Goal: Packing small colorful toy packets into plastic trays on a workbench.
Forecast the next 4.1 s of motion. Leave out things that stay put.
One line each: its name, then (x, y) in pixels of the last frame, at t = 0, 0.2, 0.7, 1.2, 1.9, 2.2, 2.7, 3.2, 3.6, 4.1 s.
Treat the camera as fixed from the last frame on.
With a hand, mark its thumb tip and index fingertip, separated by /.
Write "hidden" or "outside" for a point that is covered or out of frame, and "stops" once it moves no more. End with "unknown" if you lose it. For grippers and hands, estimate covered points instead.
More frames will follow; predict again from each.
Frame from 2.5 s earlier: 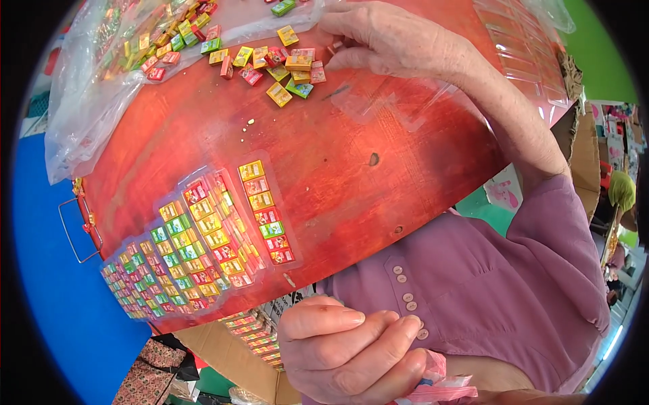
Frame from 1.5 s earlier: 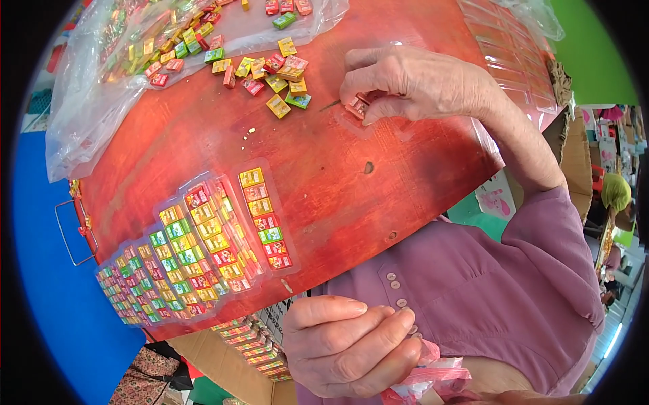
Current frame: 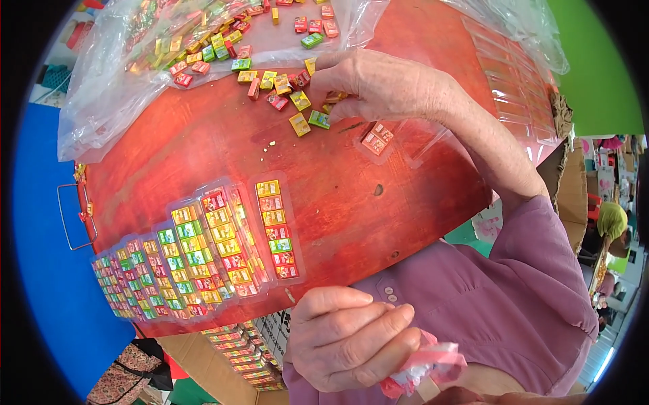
chocolate ice cream bar with pink wrapper: (430, 375) (434, 372) (440, 365) (435, 362) (423, 355) (415, 353) (357, 284) (380, 283) (390, 275) (404, 269)
yellow and pink toy packet pair: (334, 96) (350, 82) (361, 73) (354, 86) (359, 81) (356, 79) (393, 115) (390, 125) (389, 126) hidden
left hand: (420, 336)/(416, 335) (423, 328)/(419, 325) (422, 318)/(421, 314) (417, 315)/(417, 307) (410, 310)/(407, 298) (409, 302)/(401, 284) (369, 277)/(356, 255) (385, 274)/(371, 262) (386, 268)/(370, 255) (382, 268)/(378, 250)
right hand: (338, 114)/(317, 100) (351, 100)/(334, 85) (365, 58)/(357, 53) (361, 90)/(344, 74) (366, 90)/(348, 71) (366, 86)/(349, 70) (406, 122)/(399, 110) (410, 127)/(386, 115) (407, 130)/(398, 120) (341, 127)/(331, 108)

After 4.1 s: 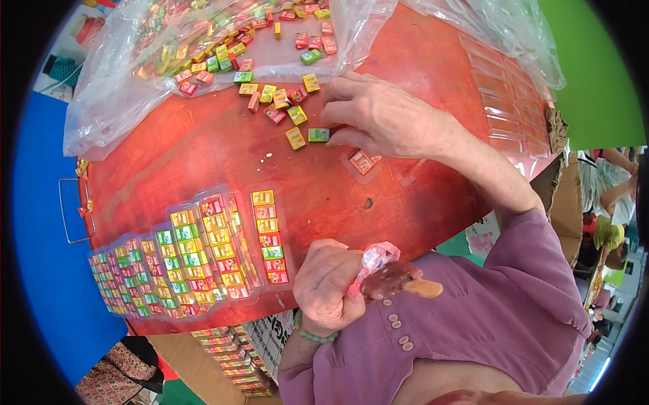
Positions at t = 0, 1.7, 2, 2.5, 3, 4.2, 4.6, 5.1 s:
chocolate ice cream bar with pink wrapper: (389, 277) (409, 277) (406, 282) (394, 283) (388, 279) (375, 276) (377, 277) (393, 265)
green toy packet: (318, 135) (318, 135) (317, 141) (352, 107) (354, 113) (398, 132) (398, 133) (395, 139)
yellow toy packet: (332, 122) (332, 122) (321, 126) (361, 99) (360, 103) (404, 126) (403, 124) (404, 131)
right hand: (335, 141)/(327, 122) (327, 159)/(310, 122) (321, 152)/(312, 118) (356, 113)/(355, 85) (369, 119)/(341, 105) (410, 141)/(395, 126) (409, 135)/(397, 119) (408, 128)/(398, 120)

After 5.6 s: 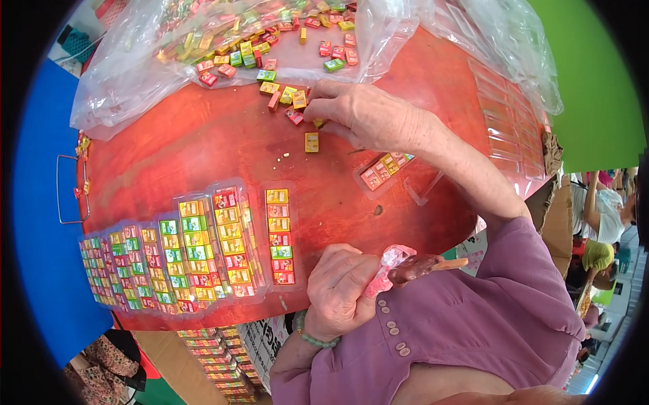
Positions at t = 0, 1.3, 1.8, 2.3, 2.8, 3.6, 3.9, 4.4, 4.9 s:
chocolate ice cream bar with pink wrapper: (412, 267) (377, 266) (373, 265) (376, 268) (348, 265) (324, 260) (326, 261) (347, 266) (367, 263)
yellow toy packet: (311, 142) (422, 136) (421, 138) (420, 139) stops
lemon-yellow toy packet: (317, 122) (430, 129) (428, 131) (429, 133) (439, 134) (413, 189) (419, 187) (411, 183) (413, 193)
left hand: (385, 276)/(380, 262) (373, 273)/(368, 257) (377, 272)/(363, 258) (377, 275)/(367, 258) (370, 278)/(357, 259) (348, 273)/(339, 261) (349, 274)/(342, 260) (361, 272)/(348, 266) (369, 273)/(357, 261)
right hand: (329, 128)/(308, 118) (428, 145)/(417, 130) (427, 147)/(416, 130) (428, 147)/(418, 132) (431, 147)/(428, 133) (415, 194)/(412, 186) (417, 196)/(416, 185) (416, 202)/(417, 192) (329, 115)/(313, 101)

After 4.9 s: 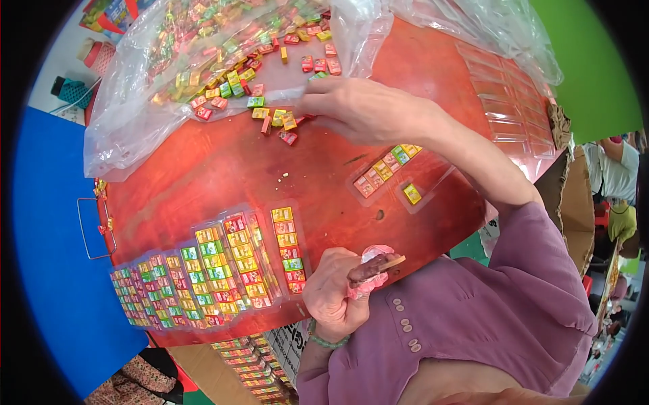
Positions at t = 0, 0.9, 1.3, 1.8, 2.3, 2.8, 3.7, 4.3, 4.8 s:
chocolate ice cream bar with pink wrapper: (372, 267) (385, 266) (389, 267) (397, 267) (401, 268) stops
yellow toy packet: (325, 105) (325, 105) (325, 105) (325, 105) (325, 105) (325, 105) (325, 105) (328, 106) (354, 122)
yellow toy packet: (289, 120) (359, 124) (347, 131) (351, 132) stops
red toy packet: (308, 108) (308, 108) (308, 108) (340, 147) stops
red toy packet: hidden (320, 129) (320, 129) (320, 129) (320, 129) (322, 118) (365, 114) stops
left hand: (375, 277)/(363, 266) (380, 275)/(372, 262) (384, 278)/(368, 265) (383, 279)/(373, 267) stops
right hand: (321, 128)/(303, 118) (351, 121)/(344, 114) (354, 149)/(335, 132) (351, 153)/(343, 135) (356, 146)/(343, 119) (330, 120)/(314, 112) (364, 109)/(354, 104) (343, 108)/(326, 97) (367, 129)/(355, 112)

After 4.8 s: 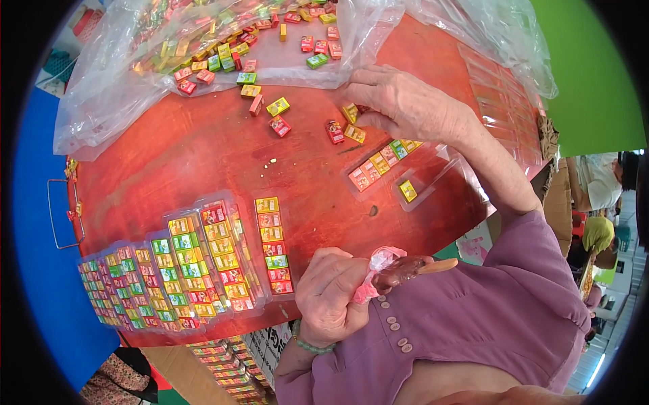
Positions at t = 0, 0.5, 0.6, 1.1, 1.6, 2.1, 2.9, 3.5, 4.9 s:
chocolate ice cream bar with pink wrapper: (398, 271) (398, 274) (398, 275) (398, 273) (399, 277) (397, 276) (396, 278) (401, 283) (361, 249)
yellow toy packet: (350, 112) (359, 122) (359, 122) (353, 120) (352, 125) (345, 125) (355, 114) hidden (366, 117)
yellow toy packet: (355, 134) (355, 134) (355, 134) (341, 127) (338, 128) stops
red toy packet: (335, 132) (335, 132) (335, 132) (335, 132) (326, 133) (320, 134) stops
red toy packet: (363, 107) hidden hidden hidden hidden hidden (377, 109) (338, 119) (352, 123)
left hand: (372, 281)/(370, 265) (367, 285)/(368, 267) (368, 285)/(369, 266) (366, 285)/(367, 267) (367, 287)/(367, 269) (369, 286)/(371, 268) (374, 287)/(370, 269) (371, 289)/(370, 271) (362, 271)/(354, 266)
right hand: (363, 121)/(352, 102) (376, 134)/(348, 110) (372, 139)/(346, 116) (357, 136)/(345, 108) (343, 147)/(331, 112) (345, 140)/(330, 112) (383, 118)/(369, 101) (340, 106)/(337, 102) (357, 140)/(340, 111)

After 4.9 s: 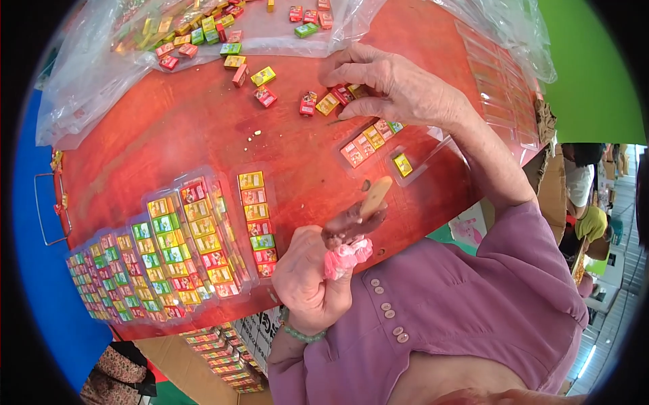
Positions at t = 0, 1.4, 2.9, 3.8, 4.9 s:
chocolate ice cream bar with pink wrapper: (353, 229) (444, 374) (445, 367) (459, 367) (435, 366)
yellow toy packet: (357, 90) (360, 93) (412, 84) (422, 159) (405, 175)
red toy packet: (343, 95) (345, 93) (402, 85) (414, 160) (393, 175)
left hand: (354, 253)/(346, 247) (446, 359)/(435, 346) (434, 349)/(437, 332) (445, 351)/(449, 336) (430, 339)/(437, 322)
right hand: (348, 113)/(329, 83) (350, 114)/(343, 83) (402, 100)/(396, 82) (420, 175)/(413, 151) (408, 187)/(401, 166)

